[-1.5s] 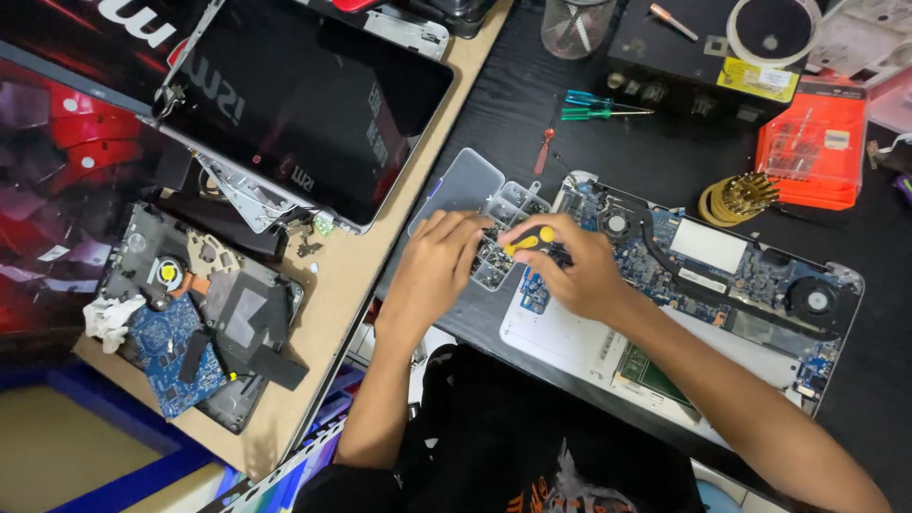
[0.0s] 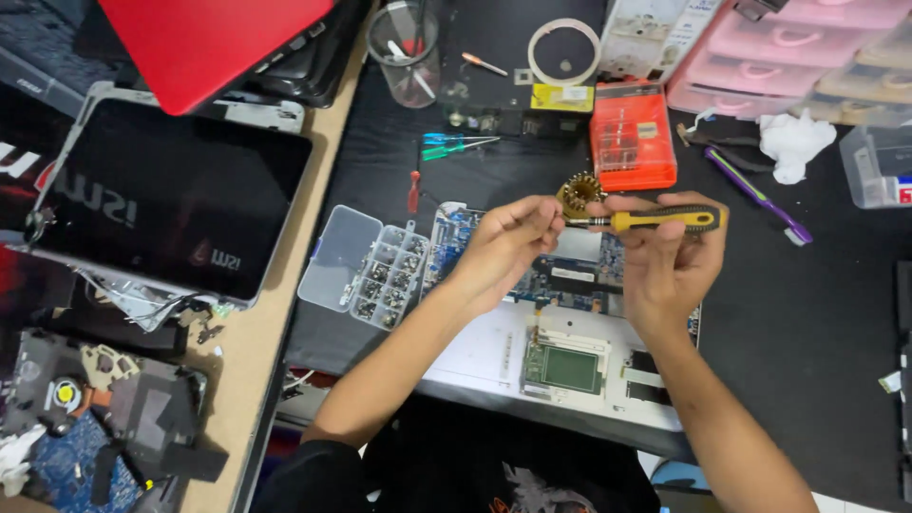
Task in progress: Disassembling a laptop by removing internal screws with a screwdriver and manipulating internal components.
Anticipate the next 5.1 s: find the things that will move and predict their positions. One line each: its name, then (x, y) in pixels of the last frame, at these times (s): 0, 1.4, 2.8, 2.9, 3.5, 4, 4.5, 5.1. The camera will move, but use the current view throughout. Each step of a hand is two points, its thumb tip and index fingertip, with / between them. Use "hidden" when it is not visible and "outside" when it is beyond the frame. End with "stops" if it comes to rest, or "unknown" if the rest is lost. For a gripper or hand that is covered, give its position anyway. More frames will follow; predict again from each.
yellow and black screwdriver: (644, 219) (660, 261) (631, 261) (633, 260) (731, 235) (714, 260) (696, 261) (683, 270)
left hand: (551, 210)/(566, 211) (587, 209)/(599, 209) (568, 219)/(580, 208) (564, 217)/(577, 208) (603, 241)/(619, 213) (585, 289)/(633, 277) (596, 289)/(641, 282) (591, 290)/(643, 278)
right hand: (679, 224)/(665, 197) (647, 267)/(667, 250) (632, 274)/(664, 265) (627, 271)/(660, 259) (766, 236)/(760, 215) (704, 256)/(709, 246) (680, 274)/(689, 247) (658, 282)/(670, 261)

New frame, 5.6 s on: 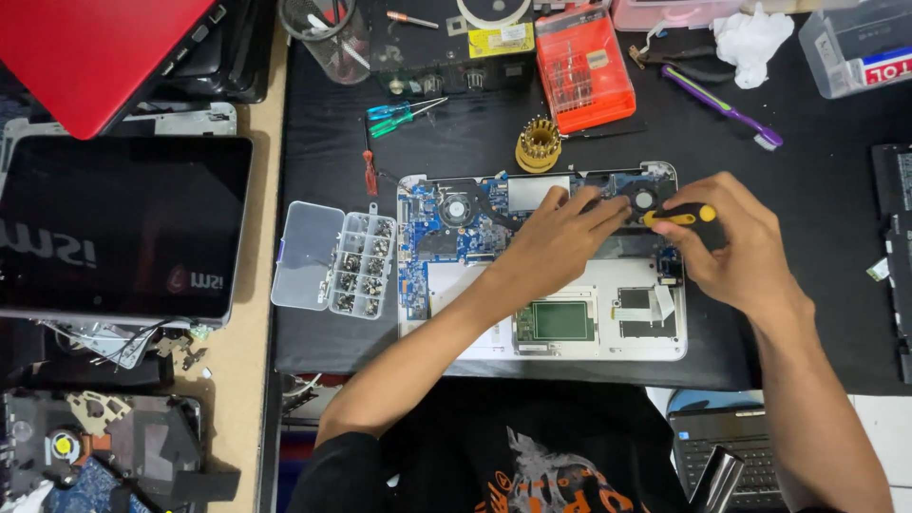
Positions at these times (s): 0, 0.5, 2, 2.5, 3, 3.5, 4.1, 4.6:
left hand: (588, 228)/(625, 208) (590, 221)/(628, 213) (573, 217)/(621, 198) (577, 219)/(618, 196) (573, 224)/(619, 195) (574, 222)/(617, 197) (569, 226)/(615, 201) (566, 209)/(604, 191)
right hand: (657, 223)/(669, 207) (654, 229)/(670, 209) (682, 225)/(640, 197) (633, 233)/(641, 213) (682, 226)/(641, 202) (644, 230)/(659, 229) (649, 218)/(653, 216) (667, 226)/(650, 217)

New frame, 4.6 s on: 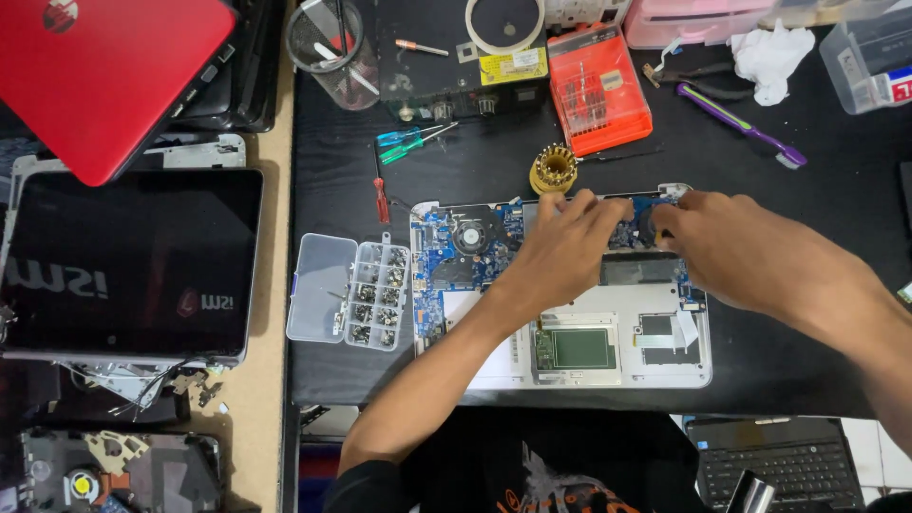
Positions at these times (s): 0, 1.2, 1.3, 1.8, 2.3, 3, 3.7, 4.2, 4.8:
yellow and black screwdriver: hidden hidden hidden hidden hidden hidden (687, 237) (713, 238) (710, 239)
left hand: (585, 233)/(624, 215) (597, 244)/(632, 221) (595, 244)/(632, 222) (596, 242)/(630, 227) (596, 243)/(633, 228) (599, 244)/(633, 233) (607, 247)/(635, 229) (610, 250)/(636, 230) (603, 241)/(643, 231)
right hand: (690, 249)/(671, 239) (654, 248)/(665, 233) (674, 239)/(662, 230) (704, 244)/(648, 227) (708, 241)/(660, 225) (700, 250)/(694, 258) (685, 242)/(693, 230) (711, 250)/(703, 231) (705, 244)/(697, 230)

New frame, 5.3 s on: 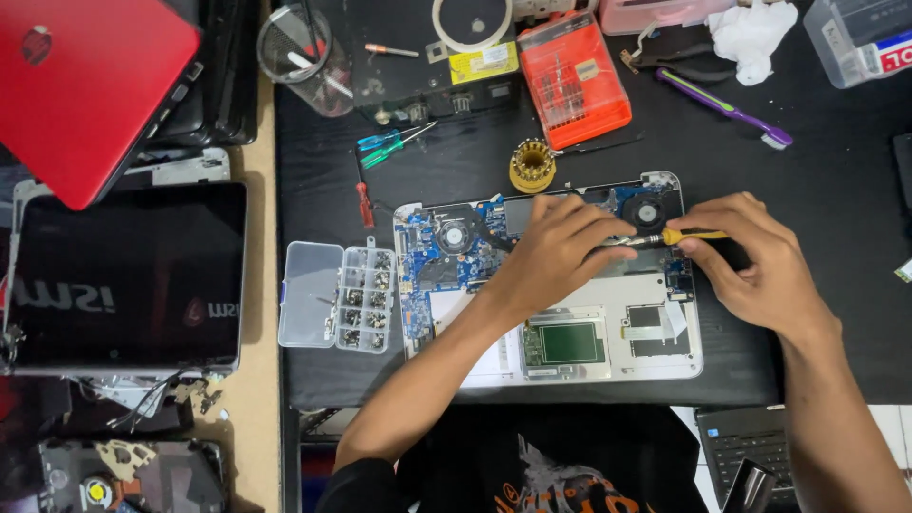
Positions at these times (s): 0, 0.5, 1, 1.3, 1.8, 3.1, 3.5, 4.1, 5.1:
yellow and black screwdriver: (683, 237) (586, 251) (457, 275) (402, 277) (344, 320) (356, 295) (355, 291) (357, 286) (440, 255)
left hand: (631, 259)/(632, 233) (524, 291)/(515, 286) (363, 330)/(349, 324) (330, 329)/(326, 320) (297, 339)/(307, 329) (325, 340)/(314, 327) (326, 336)/(319, 332) (324, 335)/(318, 330) (373, 310)/(371, 300)
right hand: (680, 243)/(675, 226) (592, 252)/(586, 238) (459, 290)/(461, 260) (401, 285)/(403, 255) (338, 334)/(332, 309) (356, 305)/(350, 272) (356, 297)/(355, 261) (360, 293)/(360, 257) (452, 251)/(459, 229)

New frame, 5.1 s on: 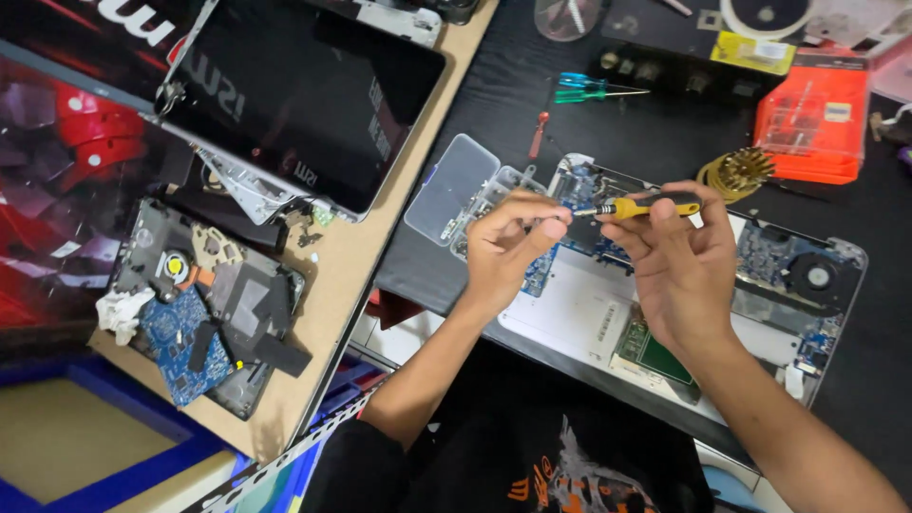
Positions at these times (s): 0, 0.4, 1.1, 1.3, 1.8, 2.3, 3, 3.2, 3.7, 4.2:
yellow and black screwdriver: (637, 209) (753, 241) (769, 341) (777, 368) hidden hidden outside outside outside (886, 294)
left hand: (559, 226)/(563, 216) (676, 222)/(677, 215) (732, 289)/(734, 289) (753, 316)/(739, 325) (766, 377)/(748, 376) (773, 405)/(773, 392) (760, 322)/(786, 267) (768, 310)/(793, 294) (756, 274)/(794, 275) (741, 276)/(800, 278)
right hand: (661, 210)/(667, 195) (771, 245)/(788, 237) (756, 346)/(788, 332) (762, 378)/(796, 356) (807, 373)/(747, 375) (780, 381)/(784, 372) outside outside outside (867, 290)/outside

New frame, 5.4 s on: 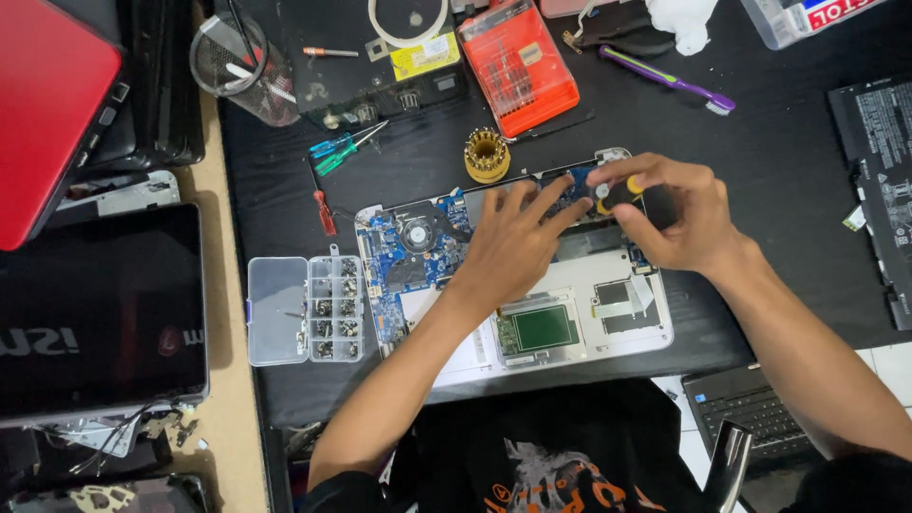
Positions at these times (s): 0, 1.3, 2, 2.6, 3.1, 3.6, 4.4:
right hand: (605, 201)/(635, 181) (610, 210)/(615, 192) (603, 212)/(626, 189) (609, 210)/(626, 198) (616, 212)/(635, 195) (607, 206)/(629, 196) (648, 180)/(643, 166)

